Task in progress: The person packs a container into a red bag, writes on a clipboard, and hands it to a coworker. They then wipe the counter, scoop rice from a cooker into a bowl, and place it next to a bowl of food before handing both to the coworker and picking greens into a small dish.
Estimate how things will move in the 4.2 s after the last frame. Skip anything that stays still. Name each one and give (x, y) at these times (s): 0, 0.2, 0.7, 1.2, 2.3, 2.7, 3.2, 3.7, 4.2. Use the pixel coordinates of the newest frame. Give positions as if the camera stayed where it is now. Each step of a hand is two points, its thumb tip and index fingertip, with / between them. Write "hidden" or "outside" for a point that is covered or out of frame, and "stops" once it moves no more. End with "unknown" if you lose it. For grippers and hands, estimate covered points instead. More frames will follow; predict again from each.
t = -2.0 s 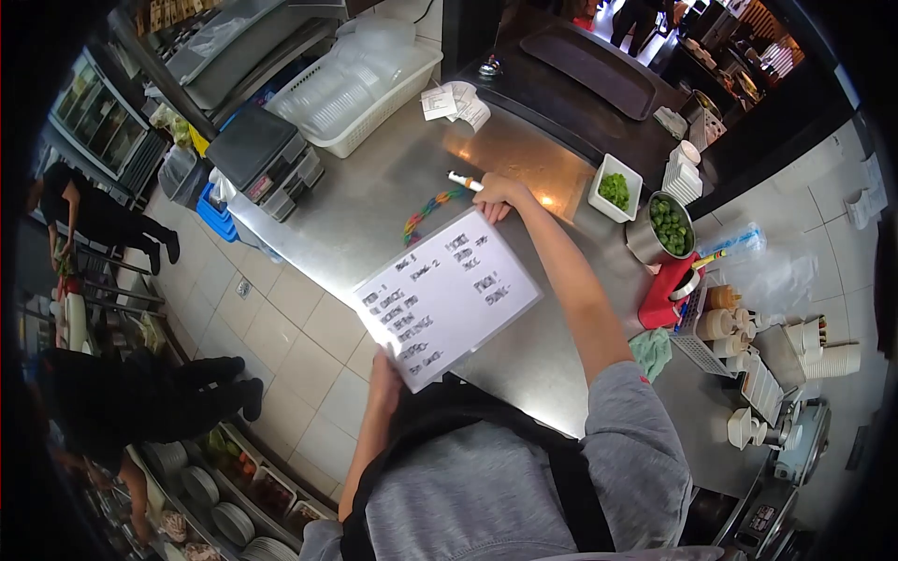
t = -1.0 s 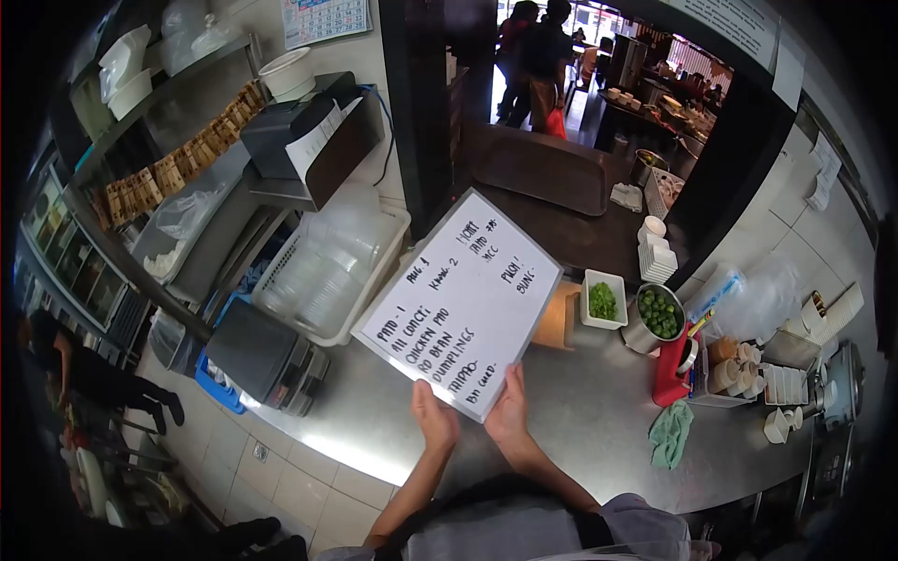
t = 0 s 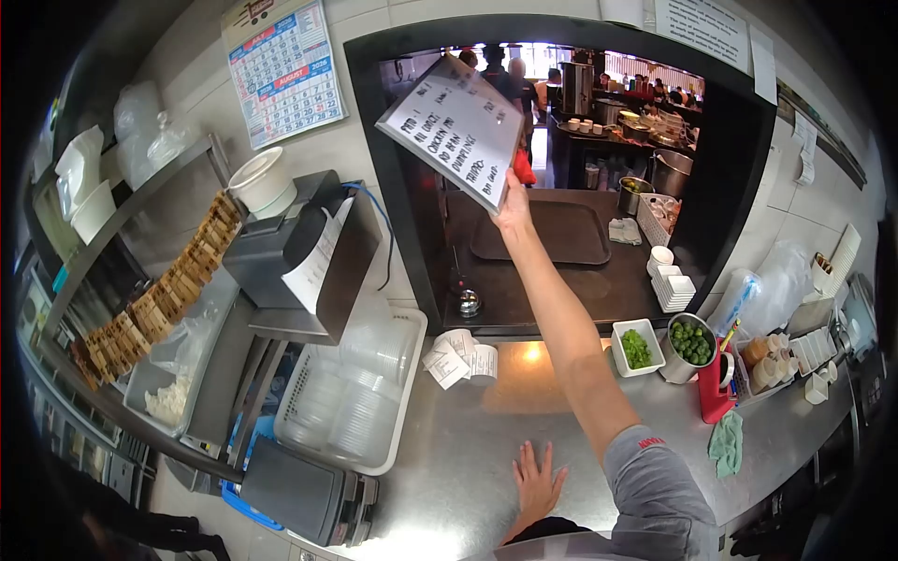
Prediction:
white handwritten board: (456, 130) (451, 126) (450, 123) (450, 120) (415, 148) stops
green cloth: (725, 443) (725, 443) (725, 443) (725, 443) (725, 443) (725, 443) (711, 470) (761, 459) (745, 461)
square white bowl of meat and onions: hidden hidden hidden hidden hidden hidden (549, 537) (549, 537) (479, 513)
right hand: (510, 166)/(492, 158) (502, 162)/(484, 153) (503, 158)/(485, 149) (506, 156)/(487, 147) (458, 201)/(449, 210) (690, 406)/(686, 400) (717, 467)/(718, 463) (763, 456)/(761, 456) (754, 447)/(760, 430)

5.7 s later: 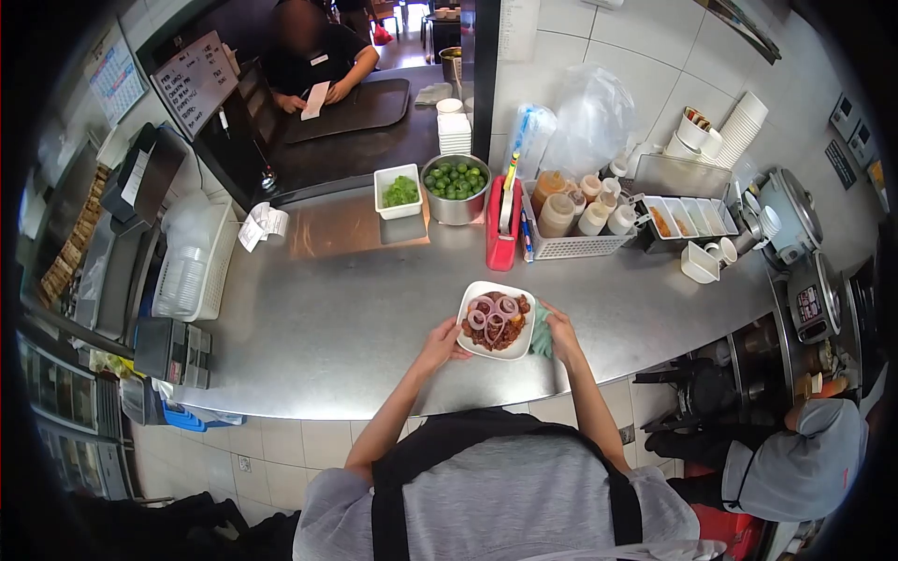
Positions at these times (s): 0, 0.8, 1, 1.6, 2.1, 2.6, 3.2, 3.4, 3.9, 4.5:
green cloth: (540, 331) (546, 326) (545, 333) (518, 355) (490, 362) (519, 357) (523, 325) (523, 323) (509, 333) (506, 356)
square white bowl of meat and onions: (495, 320) (473, 331) (466, 334) (461, 321) (465, 306) (468, 305) (470, 322) (462, 315) (445, 309) (469, 304)
left hand: (458, 326)/(464, 319) (428, 331)/(437, 323) (424, 338)/(431, 328) (423, 330)/(426, 318) (465, 345)/(463, 340) (494, 369)/(484, 359) (466, 282)/(459, 281) (443, 283)/(436, 282) (406, 320)/(406, 298) (464, 355)/(455, 352)
right hand: (544, 318)/(534, 301) (504, 297)/(502, 296) (505, 313)/(499, 304) (508, 317)/(502, 303) (493, 347)/(486, 335) (555, 325)/(550, 327) (471, 268)/(471, 274) (483, 276)/(482, 286) (496, 283)/(487, 293) (532, 333)/(514, 329)

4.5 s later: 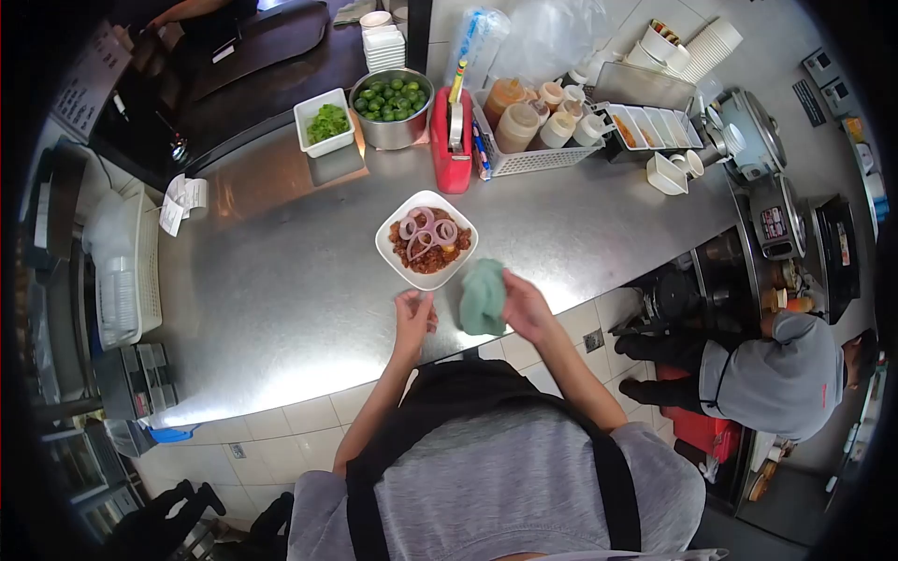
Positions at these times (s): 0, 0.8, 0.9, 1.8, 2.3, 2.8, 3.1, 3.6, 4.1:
green cloth: (483, 297) (575, 234) (589, 229) (624, 205) stops
left hand: (431, 299)/(420, 296) (575, 235)/(576, 221) (596, 241)/(594, 218) (738, 218)/(738, 203) (743, 206)/(741, 189) (745, 206)/(741, 189) unknown
right hand: (509, 267)/(487, 264) (701, 330)/(698, 323) (712, 323)/(709, 316) (797, 198)/(795, 195) (779, 138)/(781, 133) (778, 125)/(778, 119) (774, 116)/(776, 114) (776, 123)/(775, 128) (772, 121)/(772, 117)

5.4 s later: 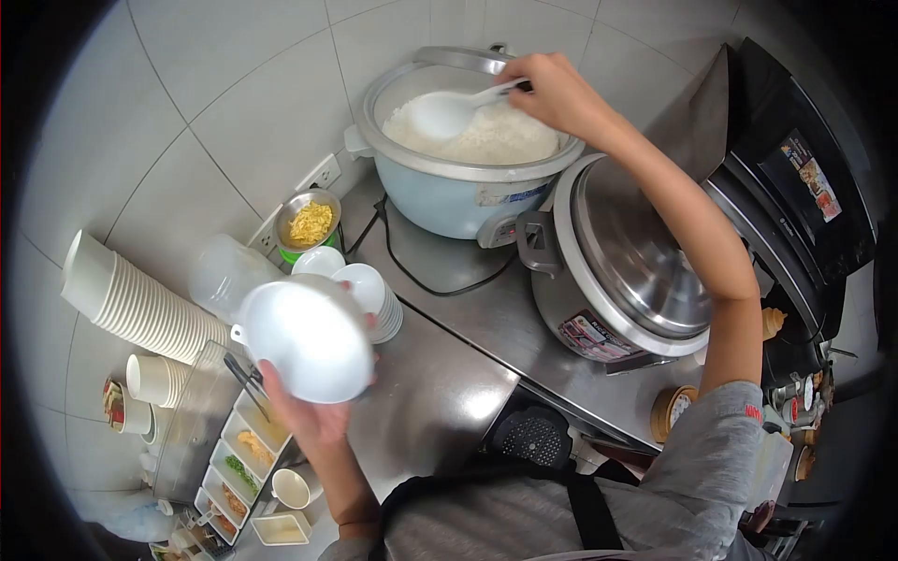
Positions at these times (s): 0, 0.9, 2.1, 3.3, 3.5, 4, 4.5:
white rice paddle: (452, 111) (495, 85) (430, 103) (505, 112) (513, 129) (492, 142) (492, 149)
small round white bowl: (309, 339) (468, 319) (480, 321) (479, 317) (479, 314) (472, 291) (381, 163)
left hand: (266, 360)/(288, 297) (431, 307)/(473, 298) (441, 308)/(478, 302) (439, 306)/(479, 302) (438, 305)/(479, 301) (419, 288)/(471, 273) (332, 170)/(372, 150)
right hand: (512, 98)/(499, 87) (505, 82)/(509, 67) (455, 93)/(458, 93) (527, 119)/(530, 118) (528, 122)/(534, 123) (501, 136)/(506, 137) (496, 148)/(501, 151)

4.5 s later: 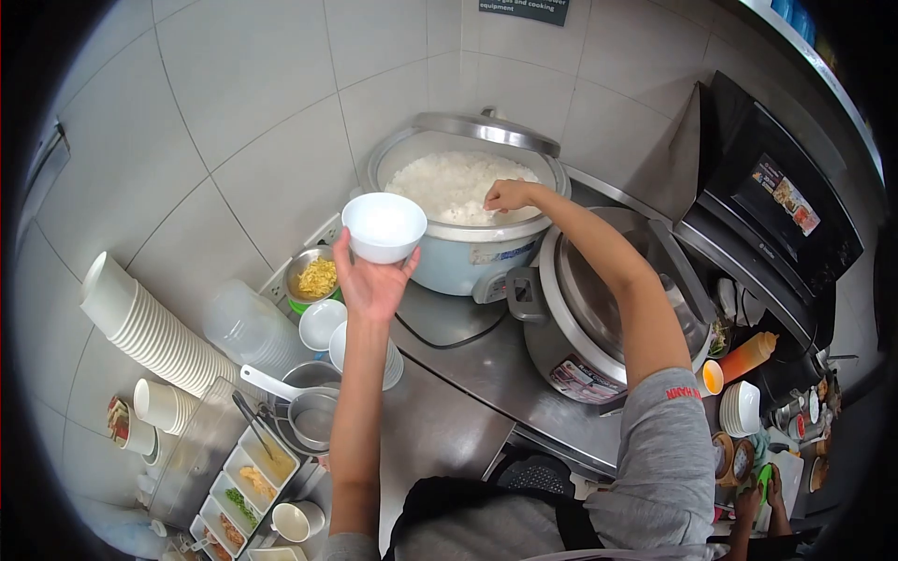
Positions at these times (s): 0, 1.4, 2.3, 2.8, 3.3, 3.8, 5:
white rice paddle: (484, 210) (450, 200) (455, 148) (436, 142) (437, 145) (441, 146) (479, 187)
small round white bowl: (384, 226) (399, 182) (430, 178) (431, 174) (424, 177) (428, 173) (417, 178)
left hand: (343, 231)/(377, 214) (362, 161)/(393, 165) (399, 149)/(421, 157) (396, 147)/(424, 151) (390, 149)/(418, 151) (392, 154)/(424, 158) (386, 151)/(408, 158)
right hand: (487, 210)/(492, 212) (466, 193)/(468, 192) (480, 155)/(480, 160) (491, 156)/(461, 138) (483, 154)/(457, 140) (482, 166)/(466, 152) (497, 184)/(504, 191)

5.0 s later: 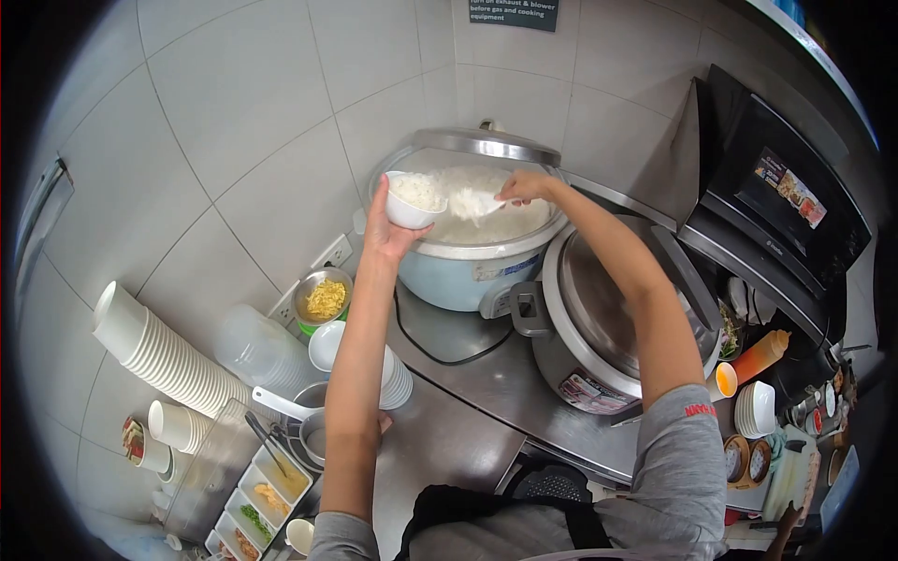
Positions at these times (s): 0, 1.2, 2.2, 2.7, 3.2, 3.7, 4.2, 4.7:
steel lid of the blue rice cooker: (487, 143) (487, 143) (487, 143) (487, 143) (482, 146) (470, 173) (455, 185) (425, 279)
white rice paddle: (478, 203) (433, 167) (345, 422) (319, 407) stops
small round white bowl: (414, 199) (408, 191) (480, 383) (484, 392) (481, 386) (482, 385) (481, 385) (472, 499)
left hand: (381, 175)/(405, 179) (366, 184)/(399, 171) (439, 370)/(470, 352) (447, 384)/(480, 375) (448, 380)/(477, 368) (449, 379)/(476, 370) (448, 379)/(475, 368) (431, 494)/(461, 480)
right hand: (496, 199)/(504, 206) (465, 188)/(445, 167) (336, 397)/(336, 397) (371, 162)/(369, 142) (475, 131)/(507, 111) (472, 141)/(479, 120) (444, 165)/(457, 140) (433, 376)/(433, 346)

